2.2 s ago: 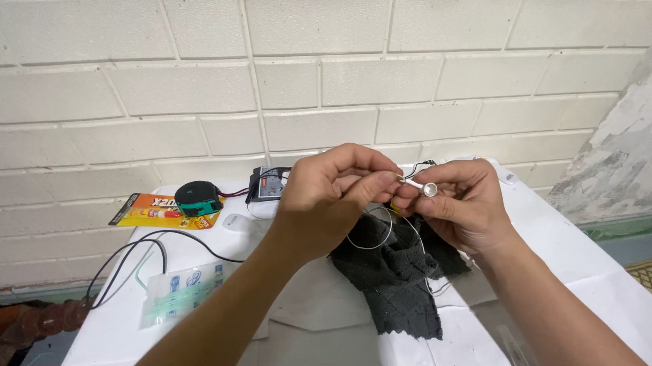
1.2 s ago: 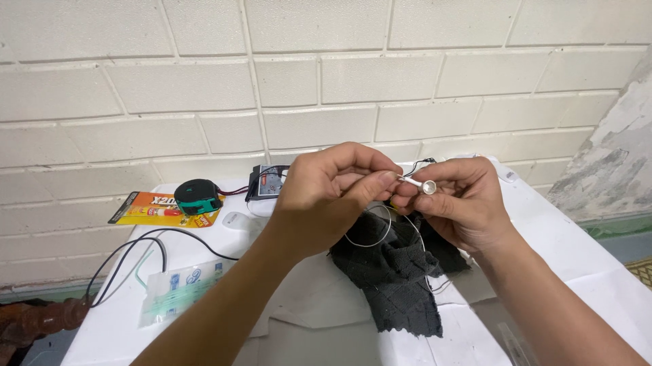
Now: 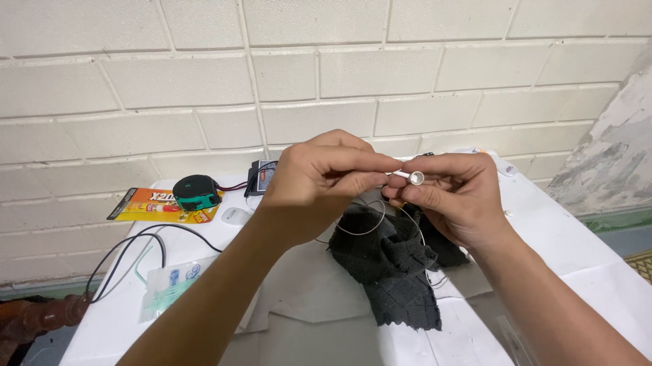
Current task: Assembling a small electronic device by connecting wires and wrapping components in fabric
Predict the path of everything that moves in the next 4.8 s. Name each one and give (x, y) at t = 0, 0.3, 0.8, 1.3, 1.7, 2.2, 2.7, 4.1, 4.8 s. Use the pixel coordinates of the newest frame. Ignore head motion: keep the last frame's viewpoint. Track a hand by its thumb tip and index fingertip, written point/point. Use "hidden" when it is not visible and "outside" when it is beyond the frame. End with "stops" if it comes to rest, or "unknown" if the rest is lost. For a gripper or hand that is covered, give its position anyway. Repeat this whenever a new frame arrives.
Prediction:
white wired earphones: (402, 177) (399, 182) (394, 186) (395, 185) (392, 187) (393, 185) (392, 185) (401, 181) (385, 198)
left hand: (384, 176)/(399, 162) (378, 173)/(375, 153) (384, 187)/(378, 166) (365, 175)/(373, 179) (372, 181)/(369, 188) (372, 179)/(376, 186) (383, 196)/(391, 176) (392, 206)/(381, 189) (364, 182)/(378, 181)
right hand: (407, 195)/(404, 167) (402, 201)/(400, 174) (397, 205)/(393, 179) (400, 204)/(396, 178) (395, 206)/(391, 182) (396, 205)/(394, 178) (398, 203)/(394, 176) (401, 190)/(396, 148) (393, 211)/(379, 156)

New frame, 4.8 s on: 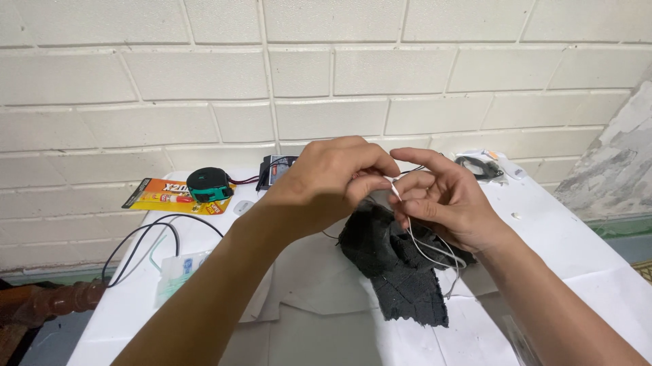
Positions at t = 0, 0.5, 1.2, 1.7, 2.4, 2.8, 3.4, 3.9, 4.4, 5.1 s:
white wired earphones: (398, 196) (397, 194) (393, 193) (389, 195) (383, 198) (371, 185) (375, 188) (386, 199) (390, 201) (370, 187)
left hand: (379, 180)/(392, 180) (379, 186)/(395, 179) (382, 189)/(400, 182) (374, 178)/(385, 183) (368, 168)/(379, 177) (360, 157)/(367, 164) (352, 148)/(366, 150) (358, 156)/(375, 154) (363, 165)/(366, 171) (345, 152)/(342, 151)
right hand: (406, 209)/(393, 155) (402, 201)/(395, 159) (398, 200)/(392, 163) (388, 201)/(389, 165) (375, 199)/(374, 162) (370, 165)/(367, 155) (376, 169)/(373, 160) (378, 174)/(371, 171) (377, 177)/(369, 178) (354, 163)/(344, 161)

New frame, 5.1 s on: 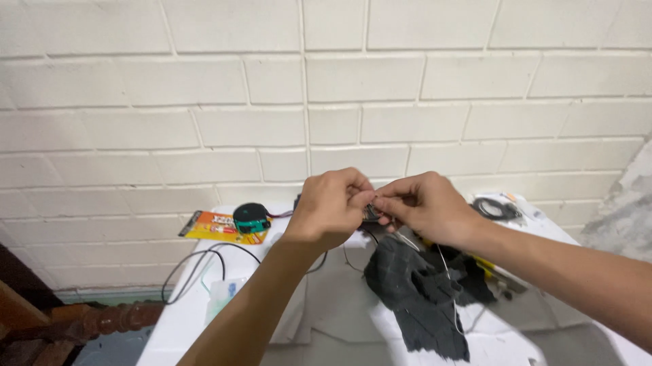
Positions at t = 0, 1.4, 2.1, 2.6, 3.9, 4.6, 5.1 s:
white wired earphones: (392, 226) (408, 208) (410, 210) stops
left hand: (371, 194)/(368, 194) (387, 193)/(391, 191) (390, 184)/(395, 185) (393, 187)/(400, 186) (389, 183)/(390, 186) (385, 180)/(386, 178) (390, 184)/(390, 181)
right hand: (379, 205)/(369, 202) (398, 195)/(401, 184) (402, 184)/(396, 179) (407, 181)/(406, 180) (400, 183)/(397, 182) (394, 175)/(389, 180) (401, 177)/(394, 185)

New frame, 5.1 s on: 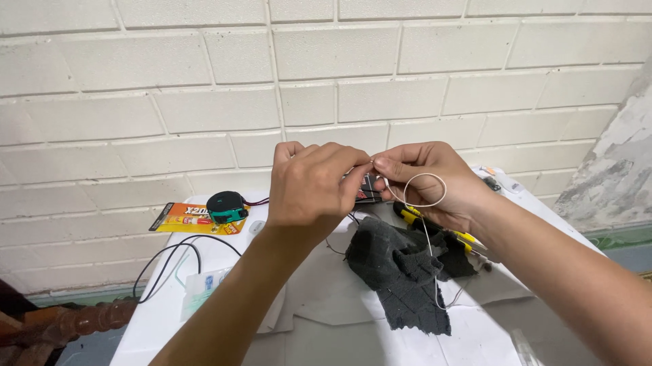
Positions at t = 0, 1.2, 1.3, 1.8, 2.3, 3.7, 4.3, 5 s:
white wired earphones: (391, 191) (399, 197) (399, 197) (398, 199) (399, 197) (403, 199) (397, 210) (453, 236)
left hand: (366, 167)/(366, 163) (370, 173)/(370, 173) (371, 174)/(369, 175) (367, 173)/(362, 181) (360, 171)/(358, 176) (366, 177)/(361, 176) (363, 176)/(363, 170) (418, 245)/(414, 194)
right hand: (378, 159)/(372, 167) (382, 177)/(376, 179) (380, 179)/(376, 180) (378, 184)/(376, 186) (381, 177)/(377, 182) (381, 179)/(378, 183) (384, 199)/(383, 213) (454, 97)/(430, 109)

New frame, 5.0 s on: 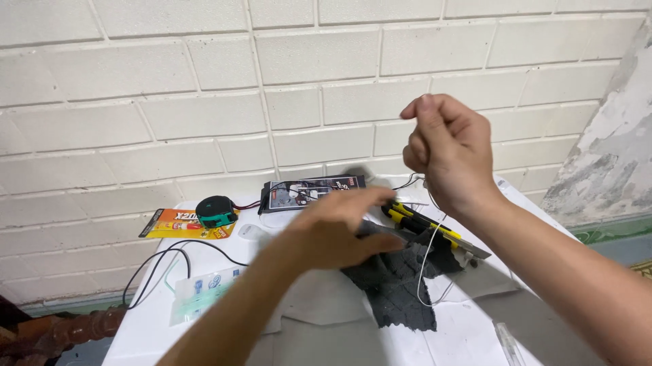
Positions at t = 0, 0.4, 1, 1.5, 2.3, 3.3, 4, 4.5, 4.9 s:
white wired earphones: (432, 232) (426, 231) (420, 210) (370, 176) (360, 173) (366, 179) (373, 182) (398, 174) (389, 135)
left hand: (399, 242)/(396, 192) (438, 250)/(421, 221) (410, 213)/(411, 205) (352, 178)/(350, 160) (337, 170)/(345, 163) (320, 159)/(330, 151) (175, 65)/(169, 63) (216, 126)/(223, 107) (280, 142)/(290, 116)
right hand: (427, 97)/(406, 109) (433, 90)/(408, 110) (436, 85)/(411, 109) (373, 145)/(369, 158) (367, 182)/(362, 179) (377, 188)/(374, 192) (384, 191)/(382, 199) (393, 148)/(390, 156) (393, 121)/(390, 117)

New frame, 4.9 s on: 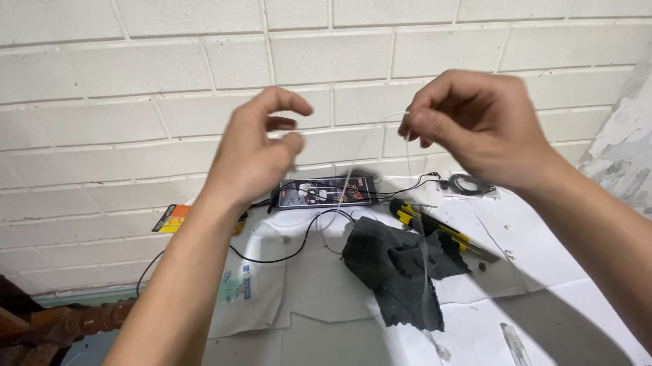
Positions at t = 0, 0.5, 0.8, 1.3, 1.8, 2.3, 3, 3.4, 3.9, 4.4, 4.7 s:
white wired earphones: (406, 137) (440, 144) (468, 146) (457, 100) (456, 123) (335, 206) (368, 205) (370, 185) (375, 178) (380, 202) (400, 193)
left hand: (298, 142)/(308, 117) (417, 254)/(448, 242) (387, 228)/(395, 232) (389, 236)/(387, 184) (429, 233)/(428, 242) (320, 194)/(323, 216) (358, 183)/(370, 181) (366, 182)/(376, 175) (357, 167)/(380, 156) (353, 190)/(360, 182) (309, 259)/(315, 248)
right hand: (412, 123)/(409, 119) (494, 3)/(491, 43) outside/(550, 16) (514, 4)/(511, 19) outside/(541, 3) (483, 100)/(478, 110) (398, 184)/(379, 147) (372, 198)/(356, 165) (377, 187)/(370, 155) (386, 175)/(380, 146) (394, 168)/(391, 145)

